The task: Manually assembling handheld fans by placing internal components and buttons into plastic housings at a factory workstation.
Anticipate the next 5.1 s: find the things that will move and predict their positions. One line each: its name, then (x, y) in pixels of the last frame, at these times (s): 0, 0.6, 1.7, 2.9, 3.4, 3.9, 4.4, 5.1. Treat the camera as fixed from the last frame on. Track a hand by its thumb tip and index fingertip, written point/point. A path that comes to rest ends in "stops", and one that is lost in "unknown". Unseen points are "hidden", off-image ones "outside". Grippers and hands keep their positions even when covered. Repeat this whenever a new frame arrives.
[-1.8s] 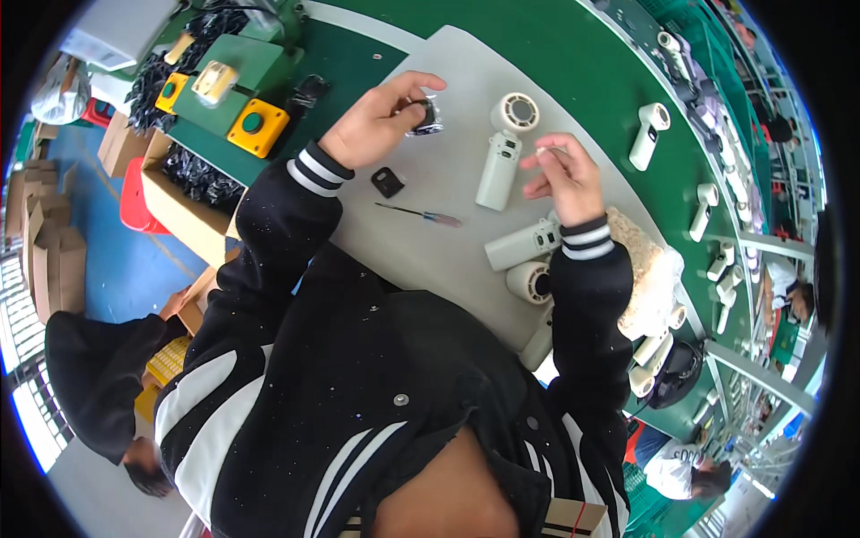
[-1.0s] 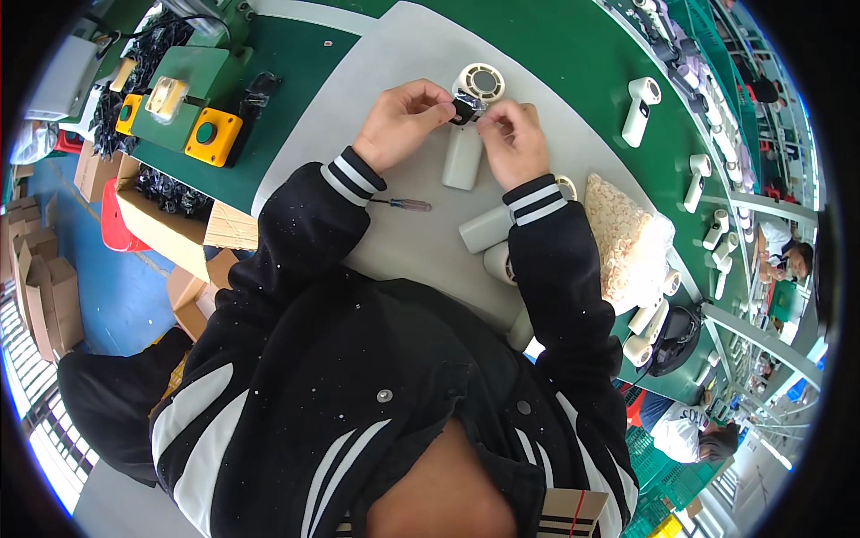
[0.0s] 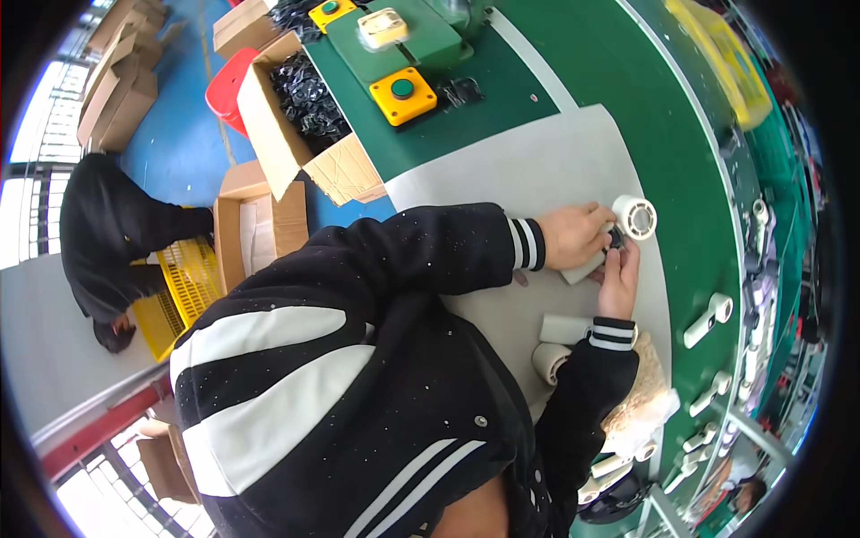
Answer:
white handheld fan: (611, 239) (658, 258) (709, 360) stops
white handheld fan: hidden hidden (567, 290) (569, 253) (569, 253) (564, 241) (589, 255) (630, 261)
black plastic cover: (614, 238) hidden (718, 288) (718, 288) (718, 288) (718, 288) hidden hidden
black plastic cover: hidden hidden hidden (553, 189) (585, 239) (565, 239) (594, 250) (635, 267)
left hand: (599, 236)/(604, 221) (637, 254)/(646, 243) (624, 287)/(612, 274) (552, 176)/(569, 170) (595, 228)/(603, 225) (588, 245)/(594, 236) (596, 255)/(584, 242) (606, 273)/(624, 247)
right hand: (611, 248)/(612, 235) (642, 271)/(653, 252) (636, 422)/(653, 407) (565, 266)/(566, 259) (573, 261)/(592, 255) (580, 272)/(579, 277) (601, 267)/(605, 254) (631, 278)/(647, 257)

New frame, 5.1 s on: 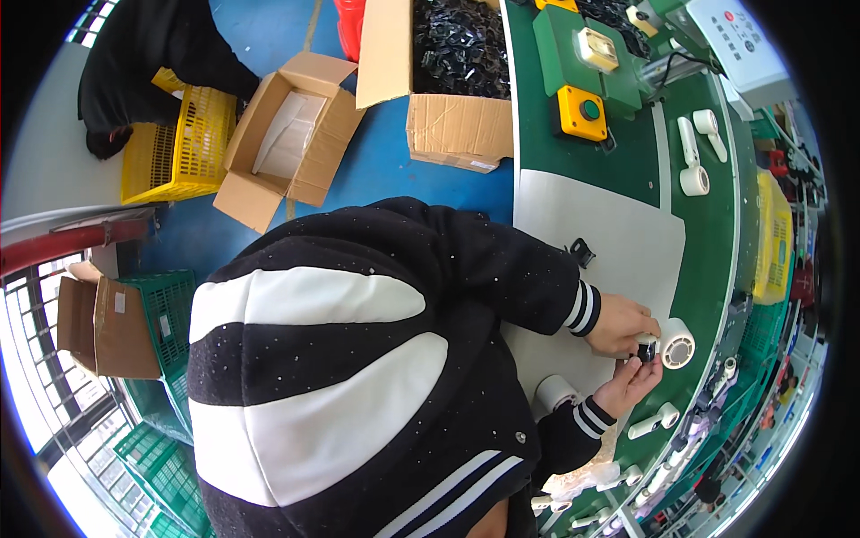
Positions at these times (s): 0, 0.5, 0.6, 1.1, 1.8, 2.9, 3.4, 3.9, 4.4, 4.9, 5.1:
white handheld fan: (652, 346) (663, 375) (667, 390) (679, 389) (689, 428) stops
white handheld fan: (691, 159) (691, 159) (691, 159) (691, 159) (697, 212) (618, 331) (618, 331) (618, 331) (618, 331) (617, 334) (623, 330)
black plastic cover: (646, 351) (639, 367) (643, 374) (670, 375) hidden hidden hidden hidden hidden hidden hidden
black plastic cover: hidden hidden hidden hidden hidden hidden (671, 263) (658, 330) (656, 332) (634, 344) (639, 336)
left hand: (628, 345)/(648, 332) (631, 363)/(654, 359) (636, 369)/(654, 366) (672, 373)/(675, 365) (681, 189)/(688, 197) (597, 135)/(606, 131) (645, 239)/(656, 254) (633, 316)/(650, 321) (635, 313)/(648, 316) (622, 321)/(631, 322) (625, 325)/(631, 321)
right hand: (637, 357)/(654, 348) (633, 378)/(655, 367) (635, 383)/(656, 370) (629, 459)/(647, 449) (576, 478)/(586, 473) (618, 495)/(621, 494) (624, 363)/(629, 353) (617, 341)/(621, 337) (618, 336)/(627, 338) (607, 343)/(607, 346) (610, 337)/(620, 338)

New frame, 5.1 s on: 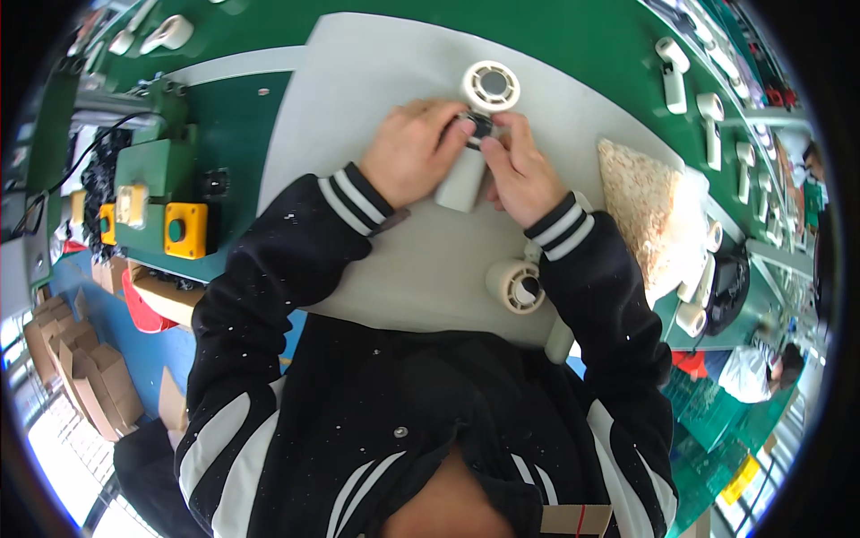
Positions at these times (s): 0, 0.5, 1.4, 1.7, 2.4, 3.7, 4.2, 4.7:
white handheld fan: (476, 134) (499, 114) (584, 5) (687, 65) stops
white handheld fan: outside outside outside outside (462, 165) stops
black plastic cover: (477, 126) (499, 122) (590, 2) (692, 64) stops
black plastic cover: (215, 182) (215, 182) (215, 182) (215, 182) (215, 182) (402, 166) (440, 157) (459, 155)
left hand: (467, 133)/(467, 116) (479, 138)/(487, 99) (564, 3)/outside outside (358, 144)/(387, 96) (384, 176)/(413, 146) (420, 168)/(422, 142) (437, 164)/(430, 142)
right hand: (488, 150)/(496, 127) (508, 142)/(513, 98) (712, 198)/(716, 167) (706, 227)/(705, 210) (705, 218)/(699, 212) (482, 157)/(470, 156) (470, 156)/(466, 147) (473, 150)/(476, 149)

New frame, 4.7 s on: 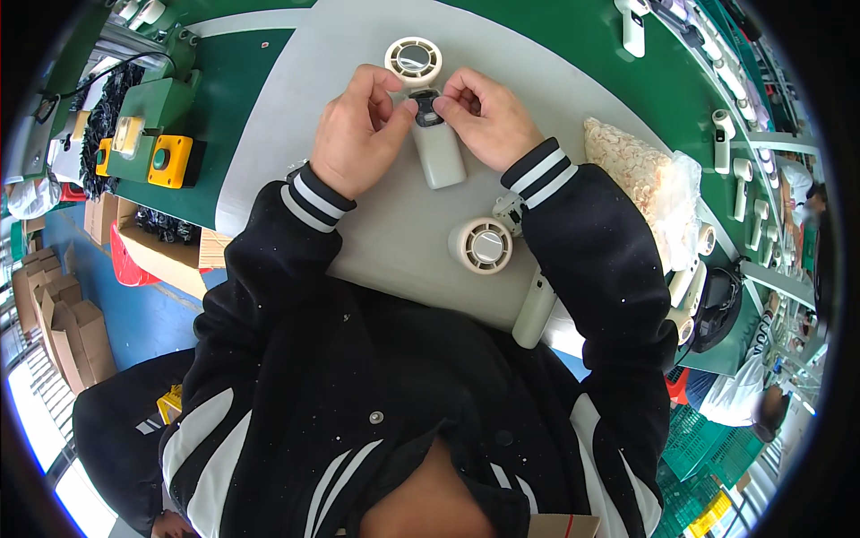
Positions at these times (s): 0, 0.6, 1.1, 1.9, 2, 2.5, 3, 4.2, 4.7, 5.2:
white handheld fan: (427, 116) (445, 74) (538, 40) outside stops
white handheld fan: outside outside outside outside outside (477, 98) (477, 98) (477, 98) (477, 98) (482, 94)
black plastic cover: (426, 106) (448, 72) (533, 65) outside stops
black plastic cover: (300, 181) (300, 181) (300, 181) (300, 181) (300, 181) (300, 181) (305, 143) (466, 67) (475, 77) (483, 87)
left hand: (405, 117)/(401, 95) (436, 99)/(435, 69) (508, 56)/(512, 35) outside outside (342, 118)/(373, 93) (311, 149)/(315, 128) (453, 76)/(462, 68) (459, 80)/(466, 72) (457, 89)/(457, 77)
right hand: (444, 109)/(448, 109) (460, 93)/(455, 66) (528, 74)/(525, 44) (670, 218)/(669, 191) (667, 223)/(666, 197) (716, 212)/(714, 197) (675, 226)/(677, 208) (496, 104)/(493, 97) (503, 98)/(505, 97) (479, 99)/(492, 98)

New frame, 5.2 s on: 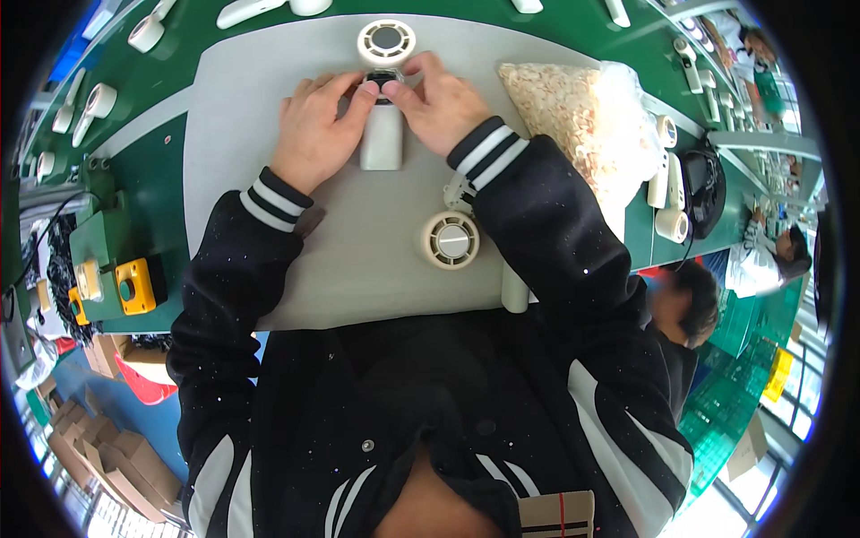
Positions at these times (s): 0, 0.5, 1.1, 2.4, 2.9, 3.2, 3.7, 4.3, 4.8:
white handheld fan: (383, 94) (368, 58) (376, 65) outside stops
white handheld fan: (269, 7) (269, 7) (269, 7) outside (312, 95) (313, 158) stops
black plastic cover: (382, 86) (358, 74) (354, 80) hidden hidden hidden hidden hidden hidden
left hand: (358, 100)/(354, 87) (346, 96)/(345, 63) (339, 104)/(329, 69) outside (327, 106)/(280, 60) (273, 161)/(221, 136) (78, 262)/(62, 263) (81, 252)/(73, 216) (73, 251)/(68, 228)
right hand: (384, 98)/(396, 91) (384, 98)/(382, 64) (381, 98)/(372, 57) (473, 9)/(467, 12) (660, 116)/(650, 101) (620, 125)/(612, 97) (634, 120)/(628, 100) (632, 132)/(632, 107) (636, 131)/(636, 107)

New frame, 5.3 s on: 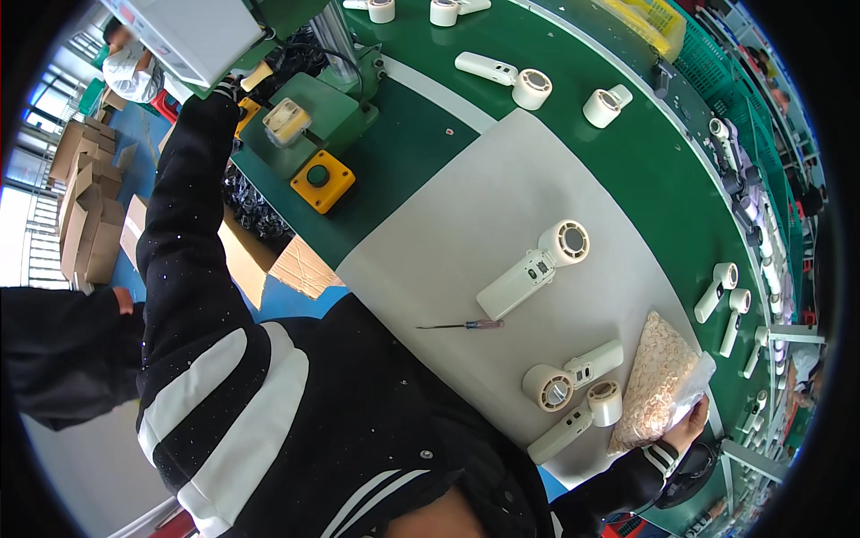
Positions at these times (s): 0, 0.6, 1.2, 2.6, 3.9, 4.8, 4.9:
black plastic cover: hidden hidden hidden (504, 218) (581, 243) (597, 245) (596, 256)
bunch of black plastic covers: hidden hidden (256, 118) (434, 179) (426, 176) stops
left hand: (253, 68)/(251, 48) (208, 84)/(201, 72) (240, 131)/(226, 103) (425, 201)/(431, 154) (571, 243)/(576, 238) (586, 239)/(589, 242) (584, 248)/(584, 248)
right hand: (686, 401)/(696, 386) (689, 396)/(694, 385) (694, 391)/(697, 381) (547, 277)/(532, 265) (594, 283)/(596, 277) (607, 265)/(611, 265) (601, 266)/(602, 271)

